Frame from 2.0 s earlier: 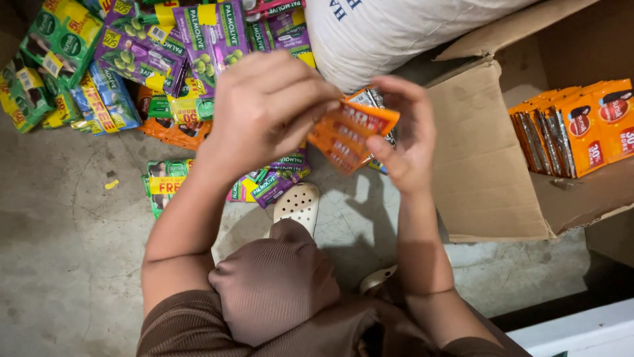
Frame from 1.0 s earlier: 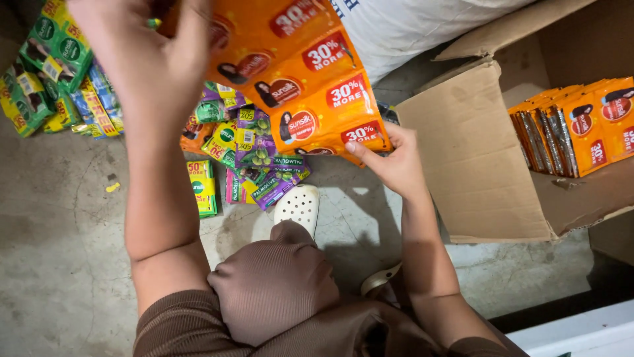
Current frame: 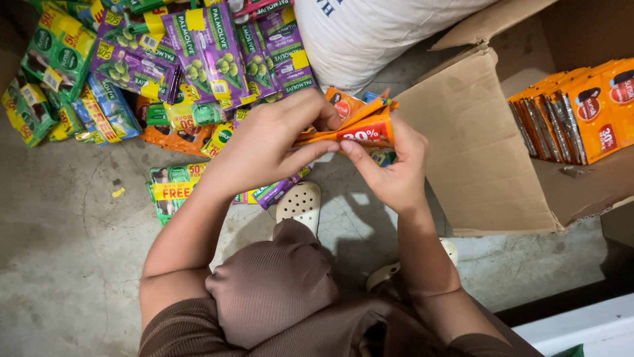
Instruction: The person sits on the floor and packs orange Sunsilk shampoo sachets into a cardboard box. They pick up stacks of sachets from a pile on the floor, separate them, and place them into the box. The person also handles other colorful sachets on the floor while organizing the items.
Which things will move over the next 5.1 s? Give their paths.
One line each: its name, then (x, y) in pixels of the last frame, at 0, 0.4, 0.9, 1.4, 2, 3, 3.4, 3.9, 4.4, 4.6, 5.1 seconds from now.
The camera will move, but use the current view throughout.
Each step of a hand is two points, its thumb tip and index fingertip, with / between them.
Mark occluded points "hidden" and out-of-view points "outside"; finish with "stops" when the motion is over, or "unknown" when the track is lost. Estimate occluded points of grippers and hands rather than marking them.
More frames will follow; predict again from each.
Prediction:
orange Sunsilk sachet strip: (352, 130) (314, 108) (289, 80) (283, 91) (313, 102) (305, 94) (341, 106) (343, 111) outside outside (572, 61)
left hand: (336, 148)/(328, 122) (295, 105)/(288, 95) (245, 73)/(227, 60) (196, 51)/(180, 40) (250, 72)/(242, 63) (284, 85)/(289, 67) (283, 89)/(256, 42) (274, 77)/(274, 59) (504, 74)/(504, 30) (580, 68)/(578, 41) (534, 51)/(543, 28)
right hand: (345, 139)/(358, 122) (359, 134)/(378, 94) (337, 122)/(367, 70) (354, 131)/(347, 113) (352, 145)/(341, 113) (290, 151)/(306, 99) (373, 105)/(359, 88) (379, 121)/(371, 96) (541, 116)/(522, 85) outside/(627, 59) (633, 107)/outside

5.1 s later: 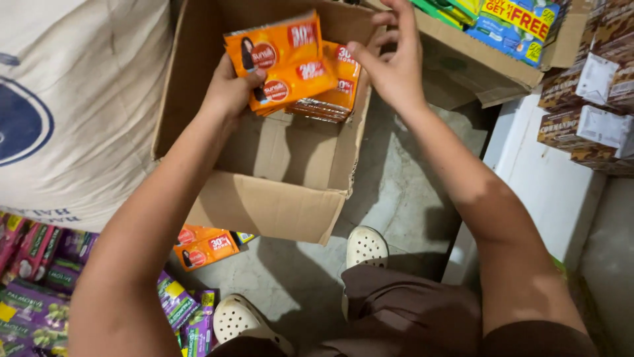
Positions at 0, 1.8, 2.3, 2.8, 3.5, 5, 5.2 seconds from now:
orange Sunsilk sachet strip: (280, 64) (315, 76) (341, 51) (320, 72) stops
orange Sunsilk sachet strip: (205, 247) (205, 247) (205, 247) (203, 243) (193, 243) outside outside
left hand: (264, 70)/(255, 48) (319, 90)/(307, 48) unknown
right hand: (351, 52)/(380, 4) (337, 89)/(329, 52) (350, 83)/(343, 38) (232, 204)/(205, 183) (243, 229)/(212, 217) (194, 306)/(149, 296) (186, 308)/(151, 301)

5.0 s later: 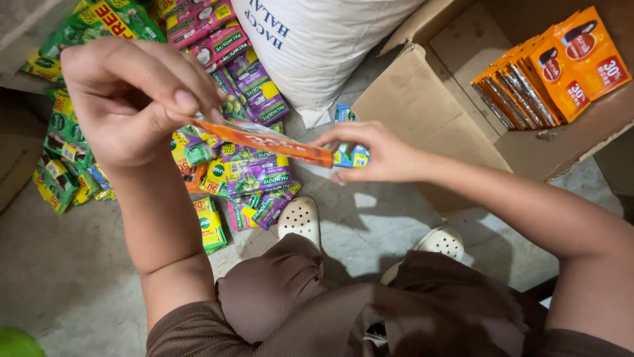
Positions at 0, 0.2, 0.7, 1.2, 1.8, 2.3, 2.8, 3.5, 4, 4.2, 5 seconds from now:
orange Sunsilk sachet strip: (263, 141) (256, 155) (242, 180) (176, 116) (252, 77) (252, 94) (278, 97) (257, 73) (253, 62) (244, 73) (306, 106)
left hand: (181, 103)/(176, 100) (161, 130)/(163, 126) (80, 177)/(92, 181) outside (139, 17)/(136, 13) (211, 73)/(207, 52) (210, 187)/(272, 100) (245, 93)/(240, 90) (191, 48)/(184, 44) (173, 37)/(164, 28) (251, 114)/(267, 82)
right hand: (336, 181)/(312, 149) (333, 177)/(313, 153) (341, 132)/(335, 127) (363, 106)/(363, 88) (326, 103)/(323, 51) (337, 100)/(340, 91) (341, 45)/(348, 42) (331, 11)/(343, 6) (331, 123)/(319, 82) (329, 129)/(315, 117) (374, 87)/(368, 79)

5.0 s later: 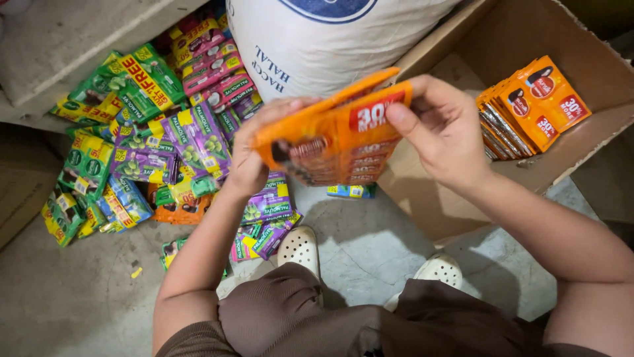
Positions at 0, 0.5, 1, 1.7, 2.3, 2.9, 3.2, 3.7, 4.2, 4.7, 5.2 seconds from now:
orange Sunsilk sachet strip: (332, 129) (332, 119) (303, 95) (286, 113) (319, 99) (346, 111) (480, 100) (544, 108) (551, 118) (525, 116) (498, 88)
left hand: (280, 135)/(296, 109) (272, 132)/(288, 105) (252, 97)/(239, 71) (216, 86)/(187, 64) (265, 114)/(274, 94) (304, 121)/(294, 95) (402, 109)/(400, 76) (501, 103)/(502, 82) (505, 120)/(491, 85) (476, 122)/(472, 117) (449, 95)/(442, 46)
right hand: (390, 115)/(384, 109) (381, 90)/(382, 88) (380, 123)/(387, 96) (363, 185)/(359, 175) (351, 89)/(358, 71) (357, 106)/(369, 83) (462, 106)/(467, 87) (534, 115)/(563, 115) (509, 142)/(524, 94) (479, 142)/(491, 97) (485, 125)/(496, 76)

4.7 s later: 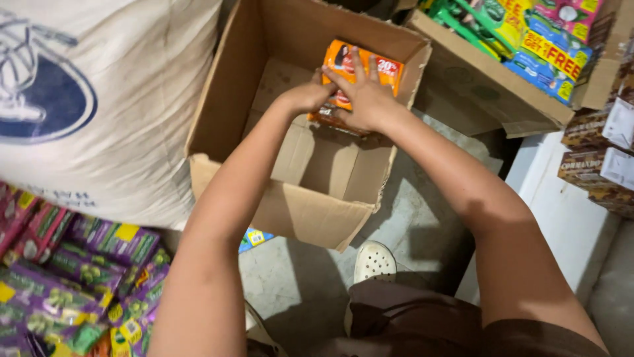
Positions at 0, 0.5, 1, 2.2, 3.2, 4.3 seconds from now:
orange Sunsilk sachet strip: (359, 79) (337, 45) hidden (330, 139) stops
orange Sunsilk sachet strip: hidden hidden (68, 338) outside (134, 272) outside
orange Sunsilk sachet strip: hidden hidden (78, 336) outside (147, 294) outside
left hand: (333, 88)/(331, 80) (252, 114)/(214, 57) (32, 341)/(15, 345) outside (99, 288)/(74, 295) outside
right hand: (336, 121)/(323, 69) (333, 100)/(314, 44) (217, 154)/(235, 124) (203, 215)/(177, 209) (224, 233)/(196, 231) (228, 243)/(205, 240)

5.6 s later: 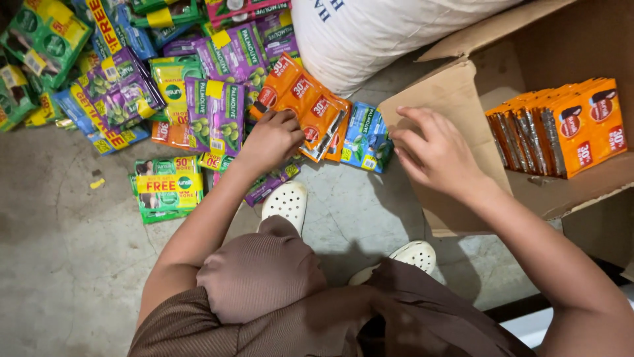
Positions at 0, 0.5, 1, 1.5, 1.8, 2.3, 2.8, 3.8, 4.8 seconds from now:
orange Sunsilk sachet strip: (300, 109) (323, 87) outside outside outside outside (346, 13) (455, 14) (461, 78)
left hand: (297, 147)/(297, 136) (268, 49)/(268, 46) unknown
right hand: (399, 151)/(398, 135) (405, 131)/(398, 121) (457, 88)/(469, 58) (509, 64)/(574, 29) (476, 59)/(516, 20) (405, 86)/(412, 69) (382, 193)/(370, 171) (498, 45)/(494, 47) (540, 29)/(523, 27)

